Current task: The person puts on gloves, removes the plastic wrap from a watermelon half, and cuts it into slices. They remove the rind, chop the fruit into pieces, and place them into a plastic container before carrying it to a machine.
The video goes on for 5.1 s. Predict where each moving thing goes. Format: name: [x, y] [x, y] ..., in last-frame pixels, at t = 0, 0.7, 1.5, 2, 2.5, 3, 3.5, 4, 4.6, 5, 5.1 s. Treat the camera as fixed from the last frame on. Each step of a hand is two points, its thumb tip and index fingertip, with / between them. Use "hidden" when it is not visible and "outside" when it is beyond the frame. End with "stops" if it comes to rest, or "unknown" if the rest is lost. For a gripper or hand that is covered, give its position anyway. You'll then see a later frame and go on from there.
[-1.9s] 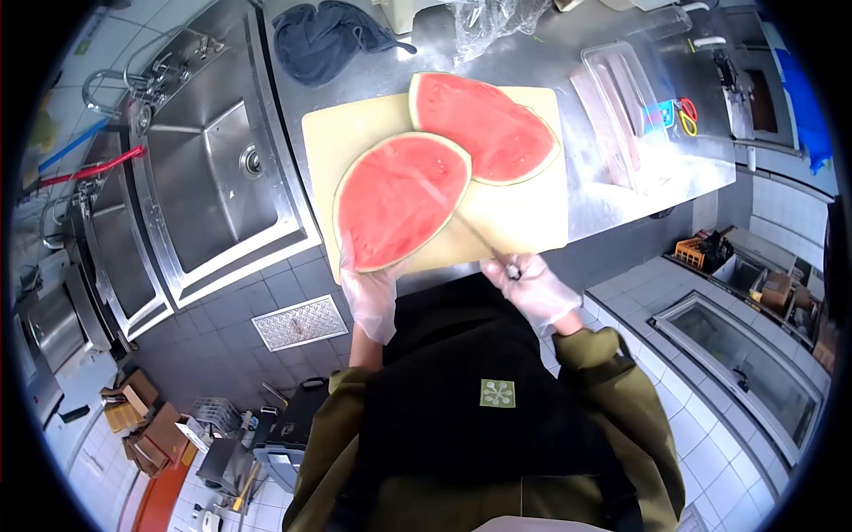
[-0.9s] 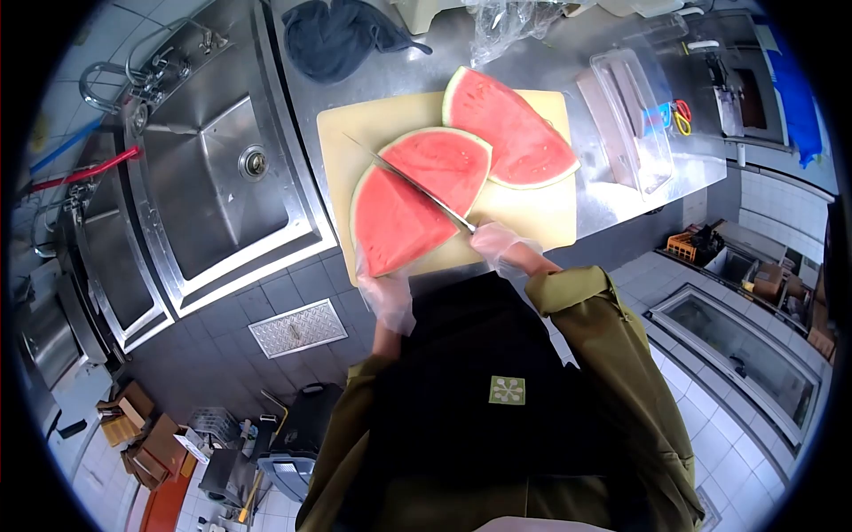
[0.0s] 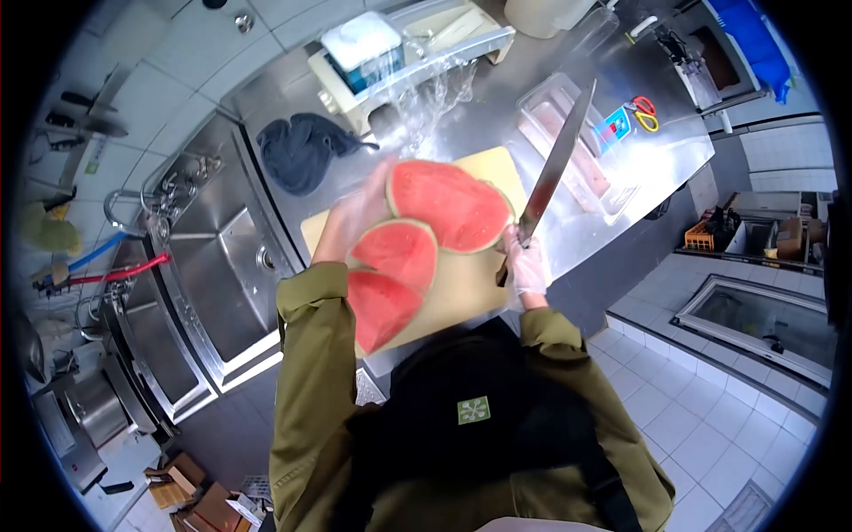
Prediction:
large kitchen knife: [549, 184] [496, 81] [458, 194] [430, 232] [443, 225] [420, 305] [418, 310] [426, 301] [410, 281] [405, 320] [398, 337]
large watermelon quarter: [450, 205] [435, 123] [427, 140] [427, 140] [427, 140] [427, 140] [427, 140] [427, 140] [427, 140] hidden hidden
watermelon wedge: [381, 306] [381, 306] [381, 306] [376, 306] [405, 297] [411, 306] [412, 301] [410, 303] [392, 305] [378, 311] [379, 309]
watermelon wedge: [398, 250] [398, 250] [407, 223] [417, 205] stops
left hand: [390, 168]/[396, 168] [374, 114]/[388, 125] [380, 220]/[384, 202] [339, 267]/[342, 271] [396, 296]/[384, 280] [394, 305]/[390, 311] [391, 300]/[384, 299] [401, 318]/[391, 296] [381, 333]/[377, 325] [367, 337]/[351, 326] [364, 335]/[350, 330]
right hand: [507, 226]/[504, 236] [494, 109]/[496, 113] [441, 248]/[441, 260] [436, 300]/[436, 301] [443, 288]/[440, 278] [468, 354]/[476, 362] [466, 349]/[474, 363] [458, 331]/[468, 349] [448, 330]/[445, 339] [457, 356]/[452, 359] [451, 365]/[449, 364]

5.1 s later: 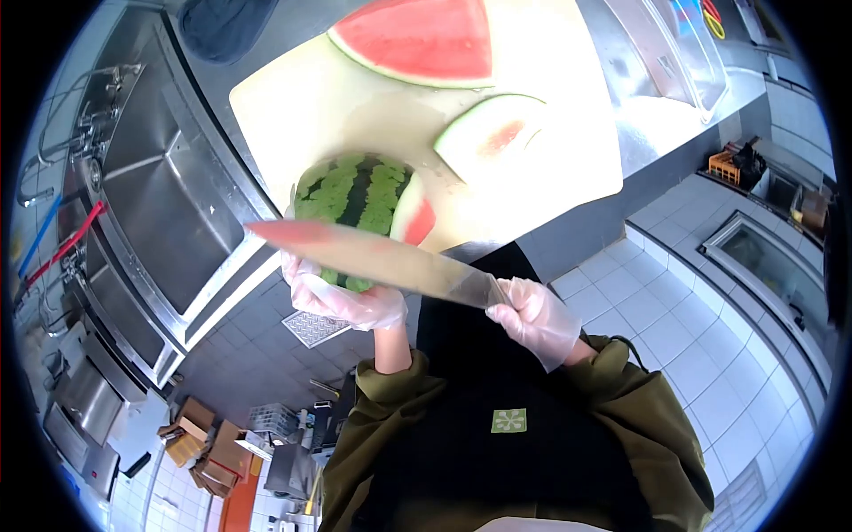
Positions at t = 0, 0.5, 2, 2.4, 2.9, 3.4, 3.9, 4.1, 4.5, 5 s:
large kitchen knife: [393, 263] [366, 243] [407, 179] [426, 176] [374, 248] [347, 246] [378, 229] [391, 218] [395, 206] [390, 173]
left hand: [333, 267]/[310, 260] [355, 252]/[308, 260] [340, 260]/[295, 246] [377, 233]/[290, 262] [354, 254]/[278, 266] [324, 264]/[273, 258] [345, 253]/[285, 254] [316, 268]/[276, 251] [345, 264]/[289, 252] [372, 218]/[281, 228]
right hand: [487, 313]/[481, 305] [455, 294]/[459, 282] [467, 254]/[485, 261] [492, 231]/[506, 221] [474, 285]/[467, 283] [430, 296]/[429, 277] [428, 279]/[423, 272] [431, 258]/[421, 260] [446, 268]/[441, 282] [447, 237]/[457, 235]

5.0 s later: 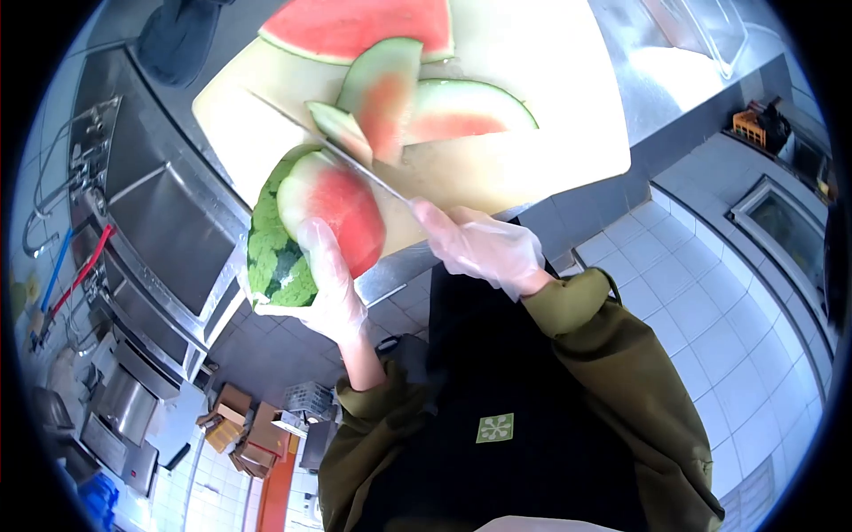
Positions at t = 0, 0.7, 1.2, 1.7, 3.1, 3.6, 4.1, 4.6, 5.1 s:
large kitchen knife: [357, 165] [301, 249] [291, 225] [317, 226] [338, 182] [331, 154] [338, 170] [348, 146] [332, 147]
watermelon wedge: [314, 229] [289, 216] [296, 219] [303, 222] [306, 236] [298, 235] [296, 238] [260, 210] [306, 217]
left hand: [323, 226]/[243, 246] [281, 274]/[233, 262] unknown
right hand: [426, 227]/[439, 222] [397, 299]/[393, 294] [350, 282]/[378, 277] [376, 282]/[400, 299] [376, 222]/[401, 269] [398, 249]/[420, 252] [398, 215]/[423, 241] [427, 202]/[462, 240] [426, 205]/[437, 226]

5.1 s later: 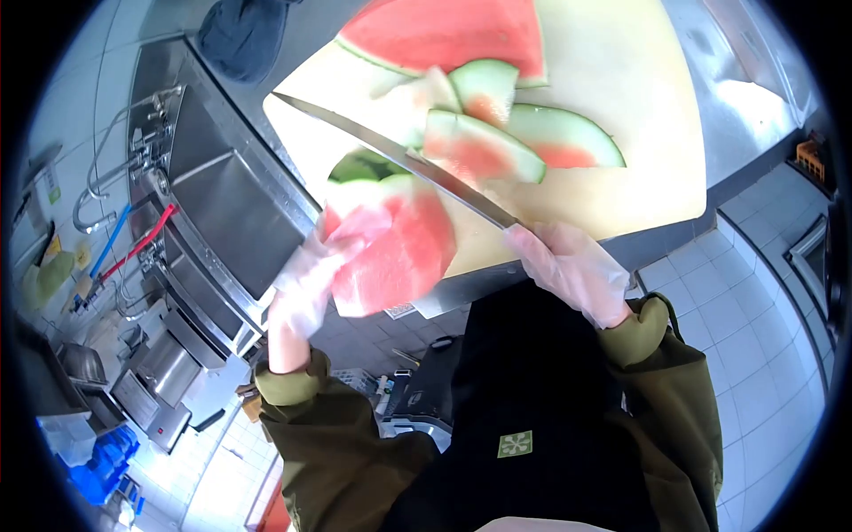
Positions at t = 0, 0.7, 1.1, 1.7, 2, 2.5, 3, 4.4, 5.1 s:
large kitchen knife: [415, 165] [421, 130] [274, 305] [292, 312] [282, 342] [415, 224] [379, 192] [379, 207] [406, 148]
watermelon wedge: [386, 237] [360, 240] [360, 240] [360, 240] [360, 240] [362, 236] [358, 244] [373, 224] [377, 217]
left hand: [361, 241]/[360, 207] [223, 376]/[200, 308] [218, 357]/[190, 294] [204, 356]/[186, 275] [240, 319]/[233, 281] [332, 252]/[333, 242] [327, 249]/[329, 233] [320, 256]/[335, 243] [309, 259]/[331, 236]
right hand: [509, 238]/[514, 256] [475, 309]/[467, 284] [335, 386]/[357, 383] [340, 372]/[328, 348] [372, 378]/[376, 351] [492, 275]/[526, 265] [460, 250]/[487, 238] [458, 271]/[476, 279] [472, 221]/[478, 256]

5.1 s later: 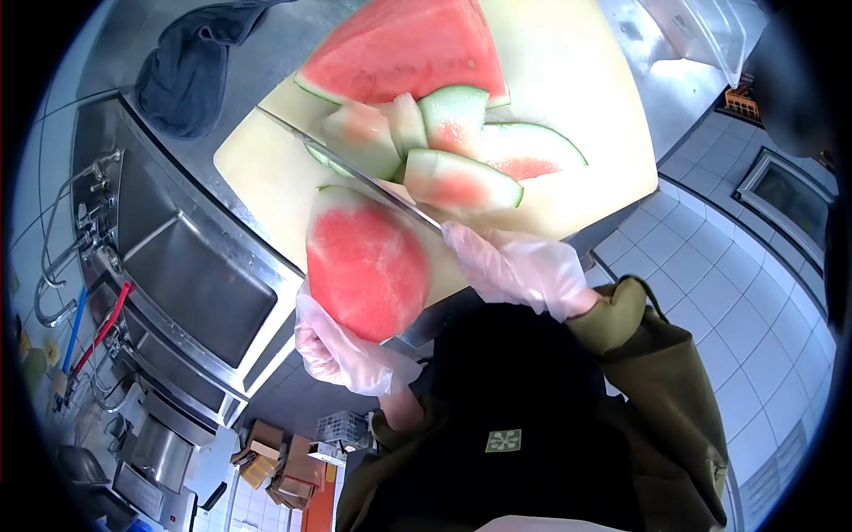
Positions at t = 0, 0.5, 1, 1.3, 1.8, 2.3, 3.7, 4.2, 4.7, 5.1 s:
large kitchen knife: [373, 186] [370, 191] [383, 228] [374, 217] [366, 214] [366, 223] [407, 219] [438, 207] [496, 209] [520, 210]
watermelon wedge: [366, 263] [364, 265] [360, 269] [359, 269] [360, 269] [363, 275] [372, 278] [381, 258] [380, 280] [380, 280]
left hand: [302, 320]/[318, 292] [320, 306]/[311, 287] [387, 265]/[336, 228] [389, 262]/[337, 226] [386, 270]/[334, 242] [378, 276]/[335, 259] [390, 278]/[305, 253] [399, 251]/[323, 231] [374, 175]/[344, 161] [436, 242]/[363, 216]
right hand: [453, 246]/[462, 278] [450, 247]/[479, 289] [473, 239]/[527, 250] [451, 234]/[517, 256] [478, 247]/[528, 252] [461, 248]/[525, 244] [489, 268]/[519, 266] [508, 264]/[530, 273] [558, 289]/[559, 291] [604, 311]/[590, 313]

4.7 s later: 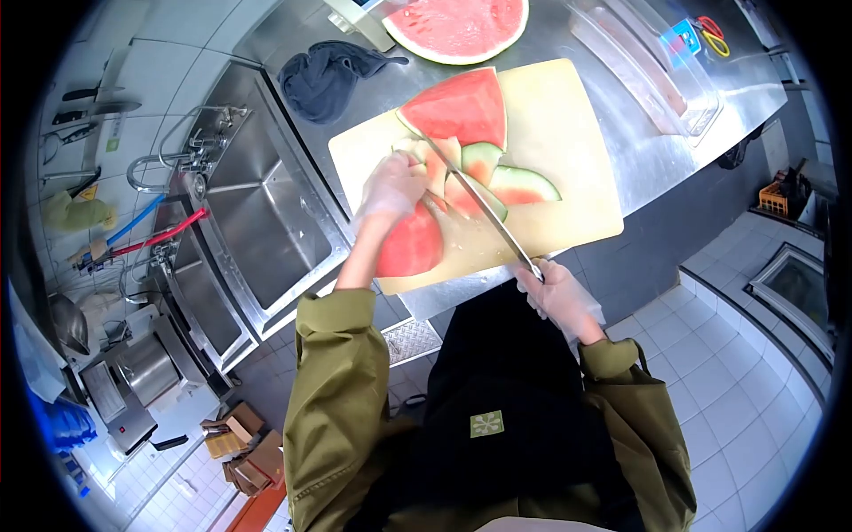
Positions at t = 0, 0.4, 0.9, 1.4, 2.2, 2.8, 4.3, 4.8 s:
large kitchen knife: [486, 210] [499, 211] [446, 216] [446, 224] [415, 225] [398, 223] [406, 223] [396, 237]
watermelon wedge: [409, 242] [409, 242] [397, 233] [382, 232] stops
left hand: [424, 177]/[410, 167] [444, 209]/[411, 190] [438, 233]/[362, 246] [416, 245]/[350, 226] [405, 249]/[357, 232] [402, 253]/[346, 235] [358, 254]/[337, 242] [332, 264]/[339, 246]
right hand: [517, 269]/[522, 279] [547, 289]/[542, 299] [503, 268]/[497, 275] [496, 272]/[490, 285] [460, 280]/[460, 298] [446, 291]/[441, 303] [451, 277]/[456, 260] [434, 280]/[433, 289]

